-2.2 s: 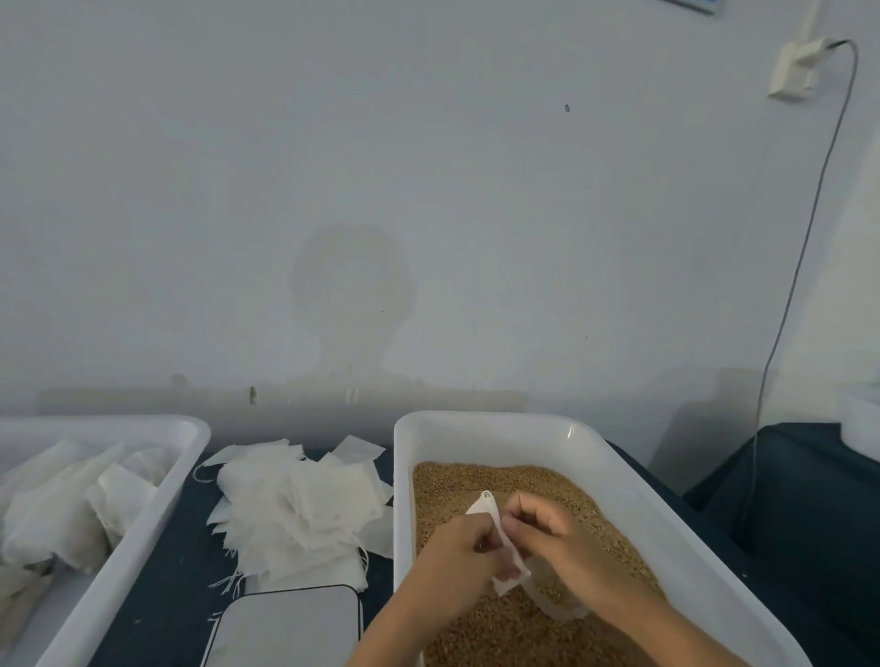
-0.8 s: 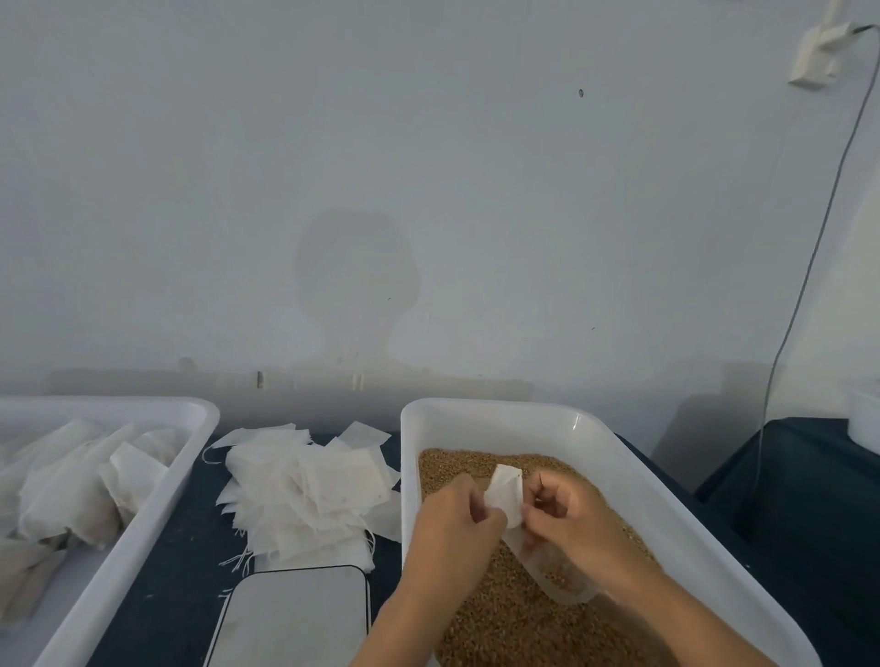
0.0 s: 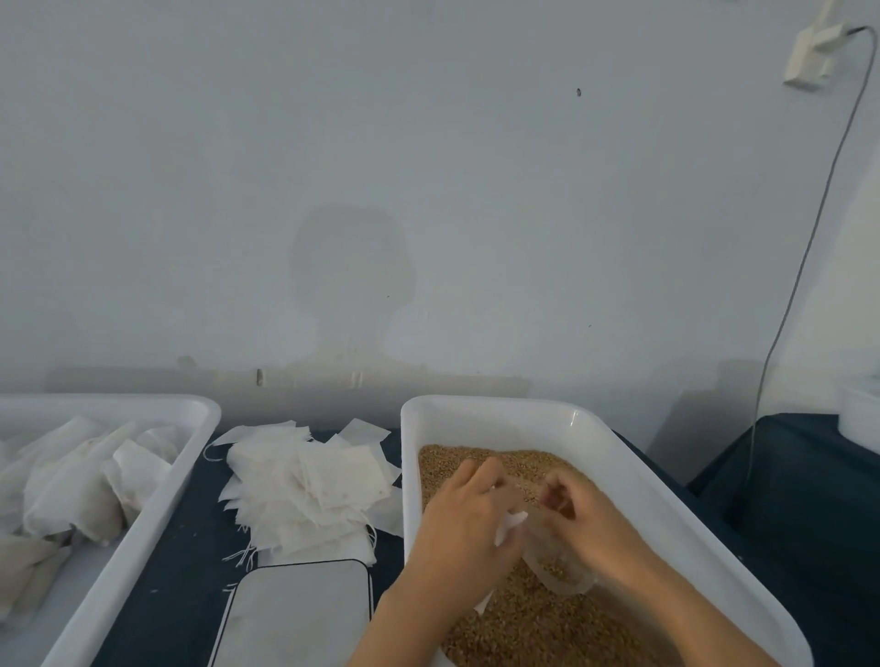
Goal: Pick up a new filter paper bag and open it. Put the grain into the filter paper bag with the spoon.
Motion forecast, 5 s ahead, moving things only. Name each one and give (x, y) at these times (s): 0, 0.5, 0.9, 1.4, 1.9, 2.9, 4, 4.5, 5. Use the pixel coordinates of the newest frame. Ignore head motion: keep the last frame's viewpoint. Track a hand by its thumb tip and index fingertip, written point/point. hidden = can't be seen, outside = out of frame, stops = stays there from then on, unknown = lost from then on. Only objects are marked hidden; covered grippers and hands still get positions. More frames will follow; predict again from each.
clear plastic scoop: (565, 572) (559, 560) (541, 600) (575, 550) (585, 494) (583, 509) (586, 492) (571, 487) (580, 515)
white filter paper bag: (505, 534) (479, 536) (467, 503) (459, 525) (485, 538) (474, 536) (480, 548) (480, 559) (477, 522)
left hand: (528, 515)/(523, 513) (496, 487)/(488, 501) (479, 462)/(478, 465) (469, 488)/(467, 487) (506, 522)/(495, 513) (478, 492)/(474, 495) (487, 509)/(487, 516) (495, 521)/(495, 516) (469, 470)/(470, 477)
right hand: (533, 511)/(537, 508) (588, 570)/(582, 559) (579, 578)/(571, 583) (621, 578)/(628, 557) (624, 510)/(633, 492) (624, 536)/(635, 522) (634, 504)/(633, 490) (615, 477)/(596, 458) (614, 552)/(625, 537)

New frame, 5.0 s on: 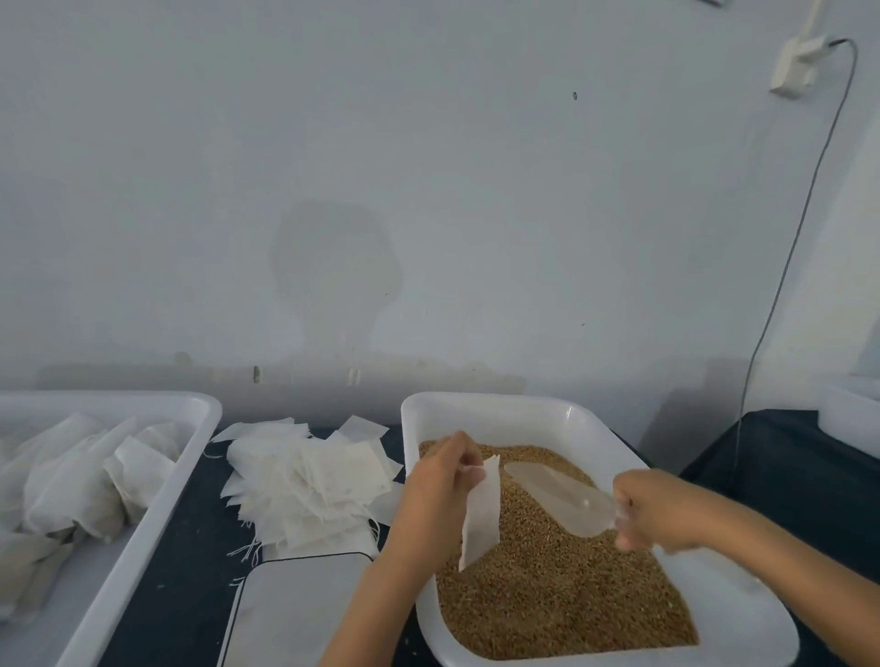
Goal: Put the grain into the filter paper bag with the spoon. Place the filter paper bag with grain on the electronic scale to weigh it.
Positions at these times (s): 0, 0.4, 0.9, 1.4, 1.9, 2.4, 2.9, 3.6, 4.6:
clear plastic scoop: (580, 506) (556, 556) (553, 563) stops
white filter paper bag: (481, 514) (474, 490) (469, 492) (339, 503) (311, 571) (311, 575) (311, 575) (300, 583) outside
left hand: (474, 464)/(476, 471) (456, 444)/(462, 452) (450, 447)/(459, 452) (318, 501)/(296, 540) (290, 559)/(275, 582) (210, 554)/(207, 537) (214, 559)/(215, 548) (309, 559)/(253, 504) outside
right hand: (612, 541)/(624, 527) (589, 572)/(574, 555) (487, 492)/(480, 496) (368, 474)/(382, 511) (333, 546)/(348, 574) (362, 560)/(364, 529) (368, 561)/(363, 531) (341, 567)/(310, 557) outside

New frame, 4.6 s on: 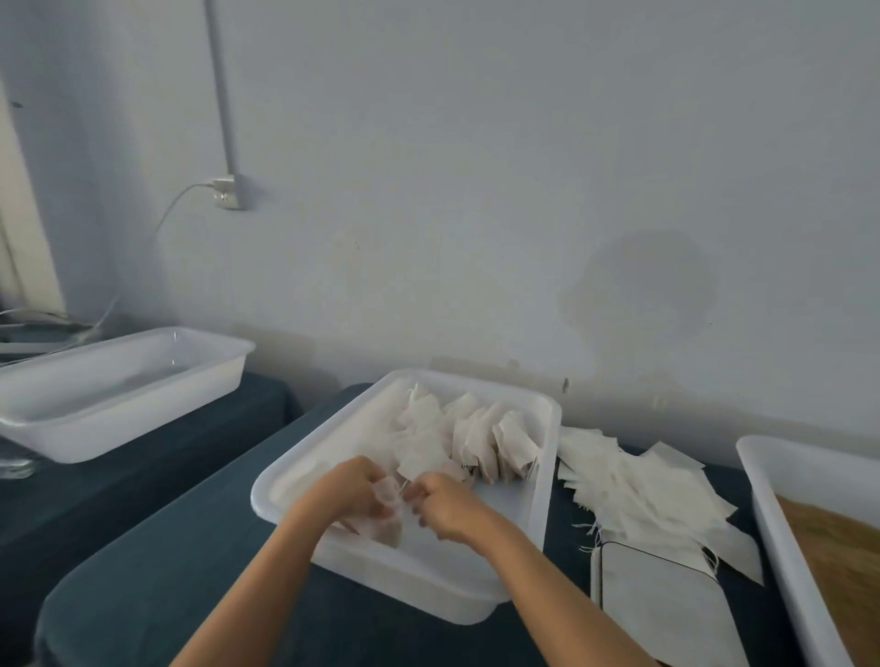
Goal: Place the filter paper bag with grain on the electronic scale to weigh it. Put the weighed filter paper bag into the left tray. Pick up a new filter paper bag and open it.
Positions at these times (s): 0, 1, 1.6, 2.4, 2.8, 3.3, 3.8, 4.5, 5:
white filter paper bag: (382, 512) (405, 521) (405, 521) (405, 521) hidden hidden hidden hidden hidden
white filter paper bag: hidden hidden (666, 481) (701, 465) outside outside outside outside outside
left hand: (392, 509)/(388, 489) (451, 459)/(449, 454) (475, 455)/(476, 459) (608, 449)/(615, 450) outside outside outside outside outside
right hand: (423, 499)/(402, 496) (614, 442)/(591, 441) (676, 505)/(671, 508) (708, 459)/(728, 481) outside outside outside outside outside

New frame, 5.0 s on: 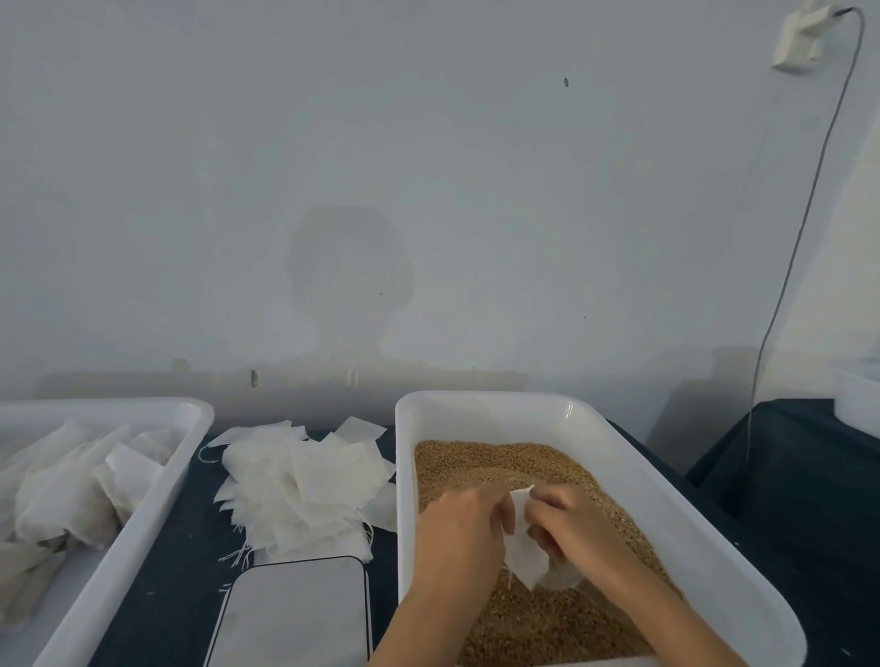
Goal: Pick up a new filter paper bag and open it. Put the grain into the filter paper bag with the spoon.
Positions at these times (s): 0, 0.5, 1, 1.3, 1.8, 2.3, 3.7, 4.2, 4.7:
clear plastic scoop: (564, 576) (564, 576) (556, 542) (585, 575) (538, 618) (610, 503) (564, 454) (572, 572) (572, 532)
white filter paper bag: (524, 542) (544, 577) (462, 466) (466, 459) (478, 471) (484, 534) (485, 547) (468, 497) (473, 515)
left hand: (490, 492)/(509, 511) (531, 530)/(532, 534) (475, 478)/(478, 473) (477, 488)/(484, 484) (478, 471)/(491, 463) (503, 501)/(505, 496) (494, 492)/(494, 505) (436, 451)/(444, 467) (468, 480)/(475, 490)
right hand: (521, 511)/(530, 536) (545, 487)/(544, 525) (581, 556)/(584, 552) (605, 533)/(602, 526) (566, 631)/(546, 613) (653, 529)/(650, 519) (623, 409)/(592, 410) (610, 551)/(608, 552) (603, 543)/(600, 525)

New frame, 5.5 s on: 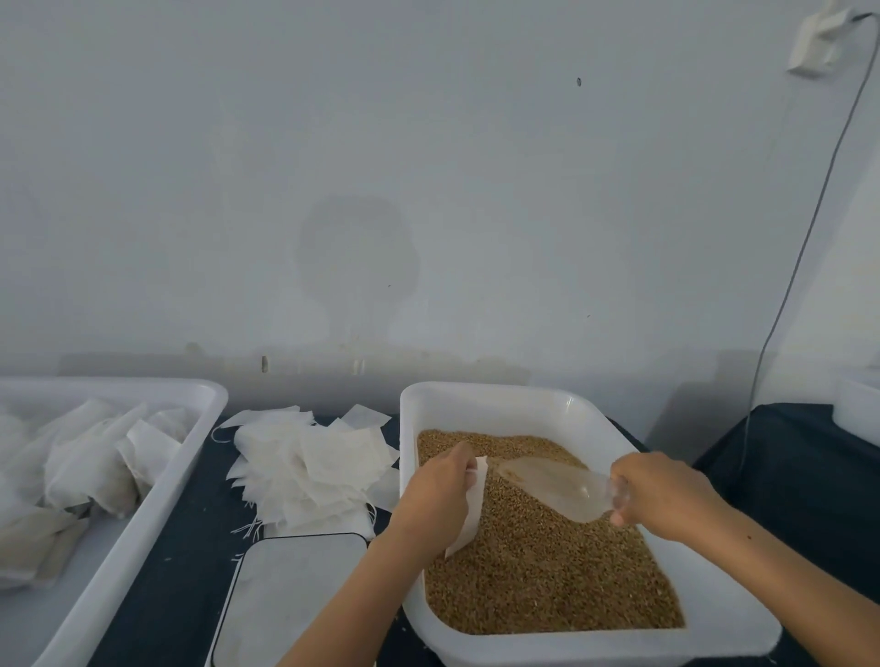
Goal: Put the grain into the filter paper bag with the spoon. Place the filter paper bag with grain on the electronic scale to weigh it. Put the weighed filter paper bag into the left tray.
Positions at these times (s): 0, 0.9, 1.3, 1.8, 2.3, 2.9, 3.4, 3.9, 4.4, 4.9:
clear plastic scoop: (575, 491) (550, 527) (539, 544) stops
white filter paper bag: (469, 506) (397, 449) (307, 519) (310, 545) (307, 548) (307, 548) (298, 535) (225, 427) outside outside
left hand: (465, 462)/(470, 472) (367, 398)/(374, 412) (290, 507)/(264, 526) (289, 523)/(267, 538) (194, 528)/(210, 532) (216, 530)/(225, 528) (297, 526)/(266, 492) (195, 417)/(198, 417) outside outside
right hand: (606, 516)/(617, 505) (406, 430)/(396, 430) (324, 483)/(323, 507) (328, 517)/(326, 524) (363, 525)/(361, 503) (358, 527)/(353, 512) (306, 499)/(315, 468) (252, 395)/(243, 376) outside outside

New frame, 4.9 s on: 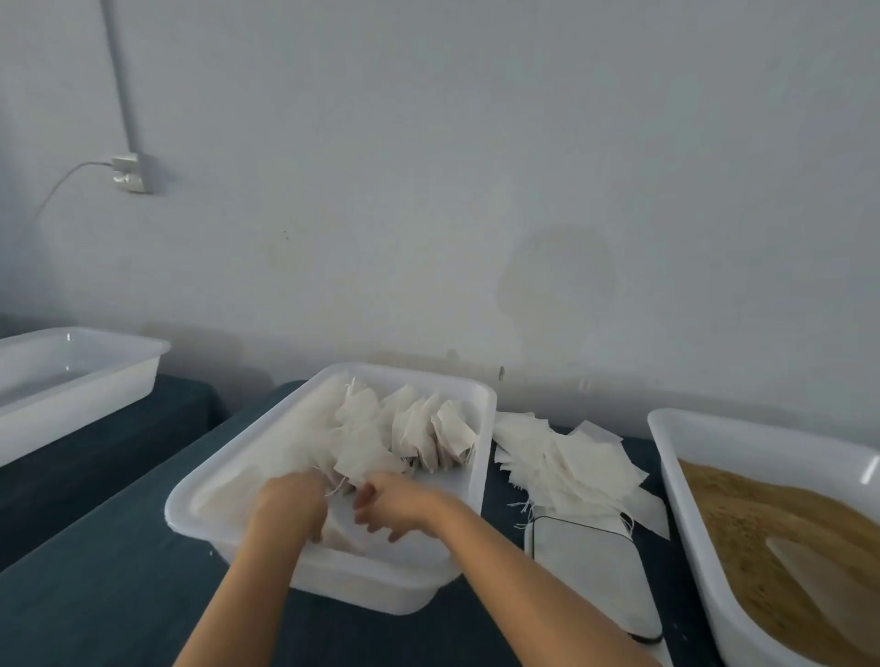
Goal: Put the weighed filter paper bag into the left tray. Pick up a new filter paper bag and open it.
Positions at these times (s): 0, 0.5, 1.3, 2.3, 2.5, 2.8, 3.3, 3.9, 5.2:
white filter paper bag: hidden hidden hidden (589, 456) (584, 454) (593, 440) (798, 482) (861, 577) (853, 569)
left hand: (313, 517)/(310, 482) (502, 443)/(494, 438) (503, 438)/(499, 440) (501, 444)/(502, 443) (500, 444)/(501, 442) (508, 438)/(510, 433) (785, 468)/(768, 483) (865, 541)/(858, 563) (831, 534)/(846, 539)
right hand: (359, 514)/(355, 507) (567, 473)/(584, 465) (568, 476)/(579, 479) (589, 479)/(600, 439) (583, 477)/(580, 446) (605, 440)/(617, 446) (766, 475)/(772, 481) (835, 522)/(836, 552) (839, 540)/(856, 541)

